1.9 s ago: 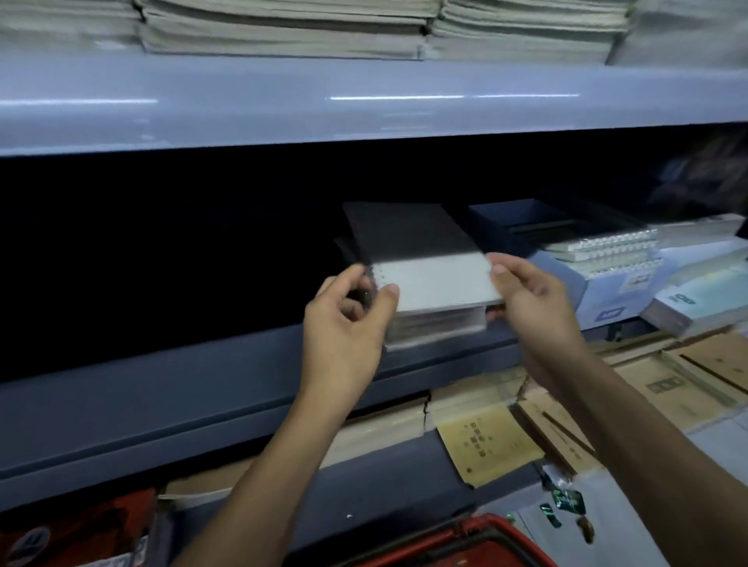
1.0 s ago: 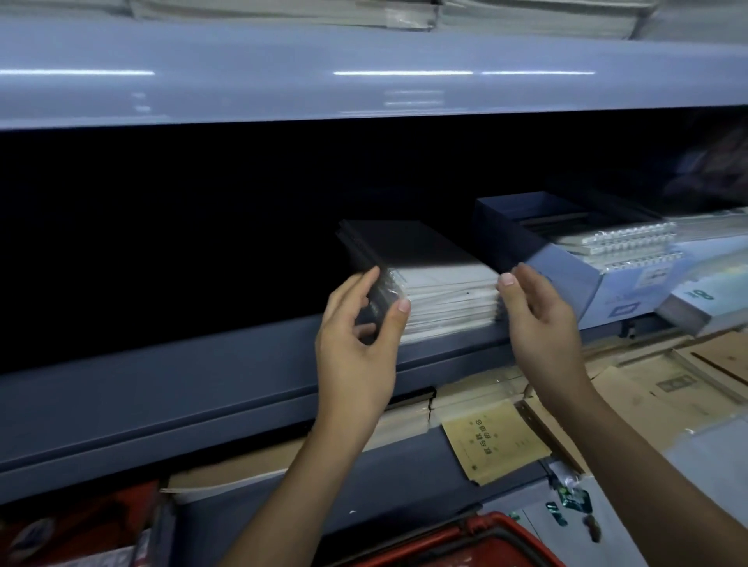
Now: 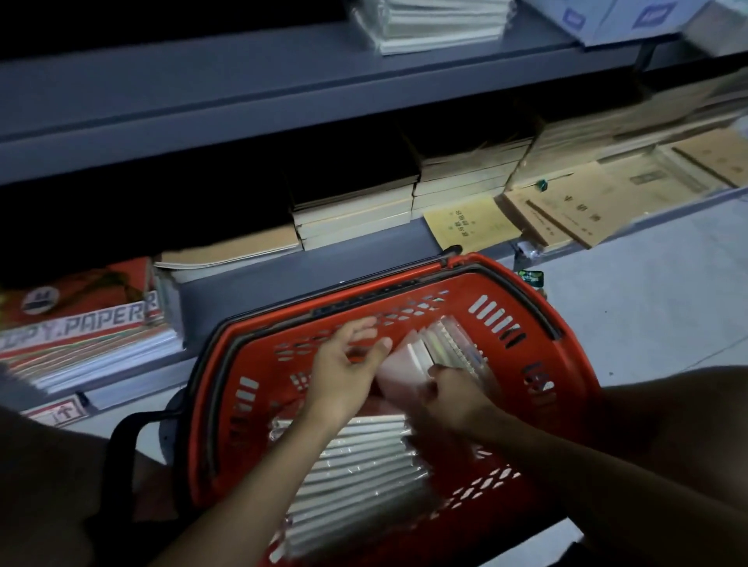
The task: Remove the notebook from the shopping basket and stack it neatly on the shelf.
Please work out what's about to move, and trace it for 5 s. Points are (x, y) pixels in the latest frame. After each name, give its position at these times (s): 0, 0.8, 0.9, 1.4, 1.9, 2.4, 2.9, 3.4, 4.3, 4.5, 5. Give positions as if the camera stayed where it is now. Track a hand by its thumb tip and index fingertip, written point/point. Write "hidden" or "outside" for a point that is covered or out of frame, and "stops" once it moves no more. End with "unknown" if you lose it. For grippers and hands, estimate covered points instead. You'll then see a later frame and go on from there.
thin white spiral notebook: (407, 380) (444, 388) (454, 375) (468, 216) (463, 19) outside outside outside stops
left hand: (389, 341)/(382, 320) (377, 343)/(375, 317) (377, 344)/(373, 321) (404, 302)/(386, 242) (376, 142)/(356, 83) outside outside outside (381, 333)/(379, 322) (367, 328)/(366, 321) (380, 347)/(378, 338)
right hand: (421, 386)/(429, 383) (461, 339)/(459, 351) (483, 319)/(470, 333) (554, 203)/(520, 199) (556, 133)/(557, 63) outside outside outside (415, 393)/(427, 387) (413, 393)/(427, 376) (421, 383)/(423, 375)

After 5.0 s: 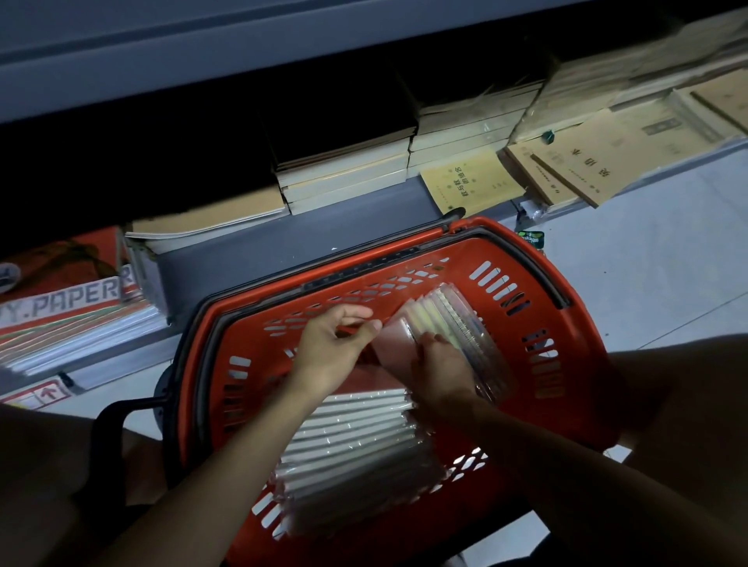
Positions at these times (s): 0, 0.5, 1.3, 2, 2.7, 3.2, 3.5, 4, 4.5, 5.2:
thin white spiral notebook: (403, 357) (463, 322) outside outside outside outside outside stops
thick wrapped spiral notebook: hidden (425, 396) (425, 396) (425, 396) (425, 396) (425, 396) (425, 396) (425, 396) (413, 361) (398, 356)
left hand: (378, 321)/(376, 312) (372, 307)/(373, 294) (410, 107)/outside outside outside outside outside (391, 263)/(374, 225) (389, 338)/(368, 299) (383, 343)/(372, 306)
right hand: (420, 355)/(422, 345) (466, 281)/(470, 287) (657, 44)/outside outside outside outside outside (472, 247)/(464, 245) (427, 361)/(433, 345) (408, 384)/(402, 360)

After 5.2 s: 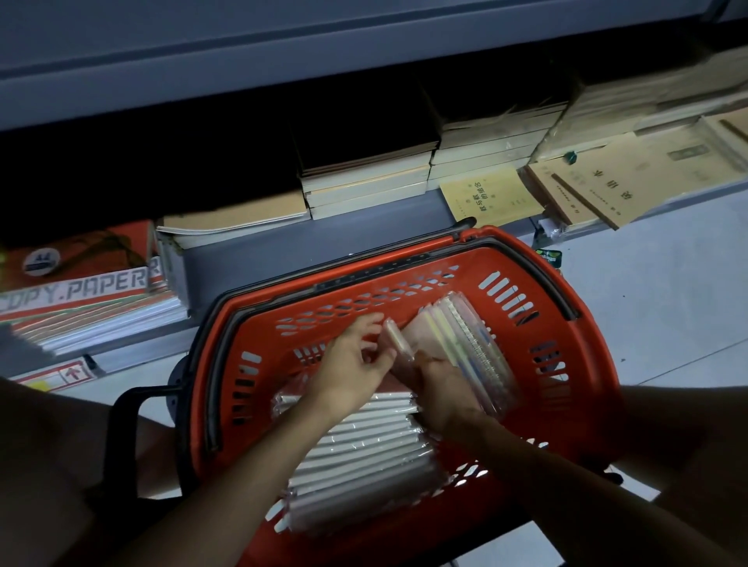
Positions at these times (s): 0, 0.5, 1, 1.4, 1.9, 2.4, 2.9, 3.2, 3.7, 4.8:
thick wrapped spiral notebook: (407, 362) (506, 334) (403, 163) outside outside outside outside stops
thick wrapped spiral notebook: hidden (436, 439) (436, 439) (436, 439) (436, 439) (436, 439) (436, 439) (436, 439) (427, 376) (450, 252)
left hand: (393, 349)/(385, 311) (401, 303)/(388, 273) (249, 61)/(299, 95) (161, 38)/outside outside outside (224, 108)/(175, 44) (374, 307)/(356, 272) (394, 343)/(383, 313) (361, 280)/(337, 237)
right hand: (415, 391)/(410, 367) (542, 271)/(528, 247) (535, 168)/(509, 127) outside outside outside (360, 118)/(362, 80) (448, 315)/(442, 307) (436, 372)/(456, 347) (601, 210)/(545, 250)

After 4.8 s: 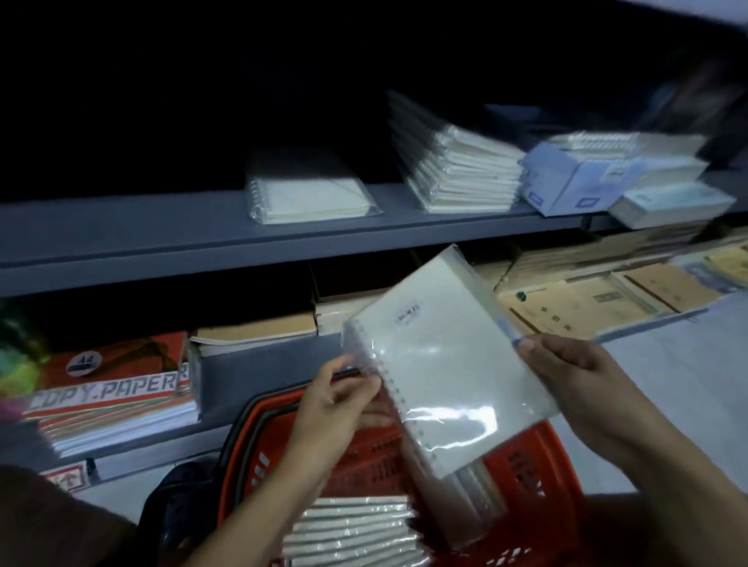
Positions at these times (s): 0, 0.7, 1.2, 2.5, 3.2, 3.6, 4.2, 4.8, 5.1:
thick wrapped spiral notebook: (450, 360) (352, 267) (299, 154) (313, 200) stops
thick wrapped spiral notebook: (444, 503) (444, 503) (444, 503) (444, 503) (439, 456) (435, 459) (490, 358) (390, 230) (346, 187)
left hand: (381, 382)/(362, 350) (309, 322)/(293, 284) (243, 163)/(234, 155) (387, 369)/(371, 353) (410, 441)/(405, 423) (394, 435)/(393, 413) (410, 430)/(410, 388) (314, 310)/(298, 257) (277, 258)/(264, 199)
right hand: (524, 342)/(498, 364) (436, 328)/(437, 284) (370, 170)/(364, 159) (469, 376)/(463, 390) (444, 465)/(448, 462) (451, 459)/(458, 465) (554, 367)/(528, 370) (467, 265)/(467, 241) (420, 230)/(416, 201)

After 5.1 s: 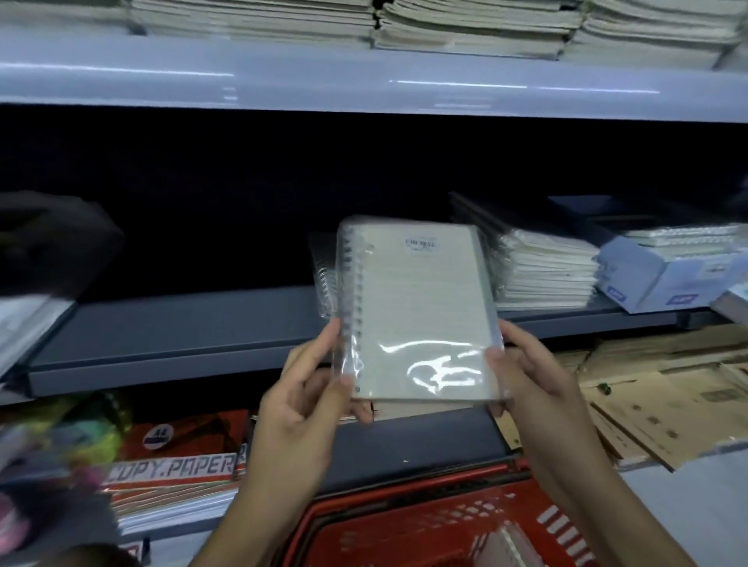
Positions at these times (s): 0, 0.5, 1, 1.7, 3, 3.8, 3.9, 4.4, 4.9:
thick wrapped spiral notebook: (418, 312) (370, 260) (369, 259) (369, 266) stops
thick wrapped spiral notebook: (500, 549) (500, 549) (500, 549) (500, 549) outside (540, 517) (506, 486) (495, 502) (482, 495)
left hand: (346, 373)/(339, 317) (324, 268)/(319, 251) (344, 292)/(321, 259) (456, 491)/(446, 467) outside (433, 481)/(416, 424) (420, 482)/(419, 445) (399, 508)/(406, 531) (408, 500)/(378, 468)
right hand: (492, 345)/(487, 316) (416, 262)/(412, 262) (413, 294)/(424, 264) (553, 506)/(543, 499) outside (611, 527)/(572, 496) (587, 530)/(563, 500) (590, 528)/(566, 454) (591, 462)/(529, 486)

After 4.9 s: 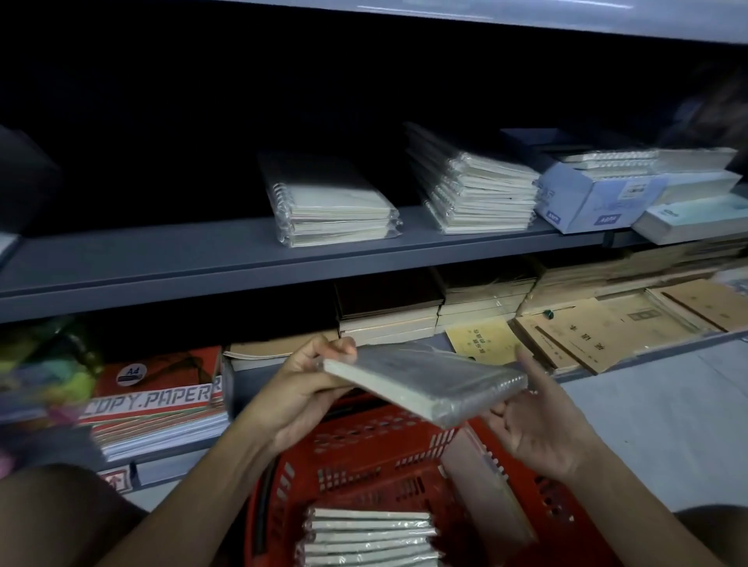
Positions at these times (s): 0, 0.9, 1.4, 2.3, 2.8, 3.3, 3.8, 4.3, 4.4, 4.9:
thick wrapped spiral notebook: (427, 379) (392, 268) (361, 210) (323, 176) (347, 178) stops
wrapped spiral notebook with pink and blue tabs: (486, 491) (486, 491) (486, 491) (486, 491) (486, 491) (484, 475) (480, 476) (499, 413) (498, 398) (377, 361)
left hand: (360, 378)/(336, 360) (329, 296)/(347, 265) (320, 232)/(292, 195) (284, 181)/(272, 168) (306, 186)/(277, 169) (396, 401)/(401, 394) (407, 437)/(412, 429) (406, 424)/(410, 416) (429, 414)/(430, 400) (380, 395)/(393, 381)
right hand: (515, 345)/(467, 372) (438, 333)/(441, 305) (415, 239)/(416, 214) (370, 202)/(385, 190) (417, 204)/(429, 194) (492, 448)/(499, 461) (500, 482)/(499, 488) (552, 426)/(524, 408) (547, 406)/(524, 386) (404, 419)/(396, 394)

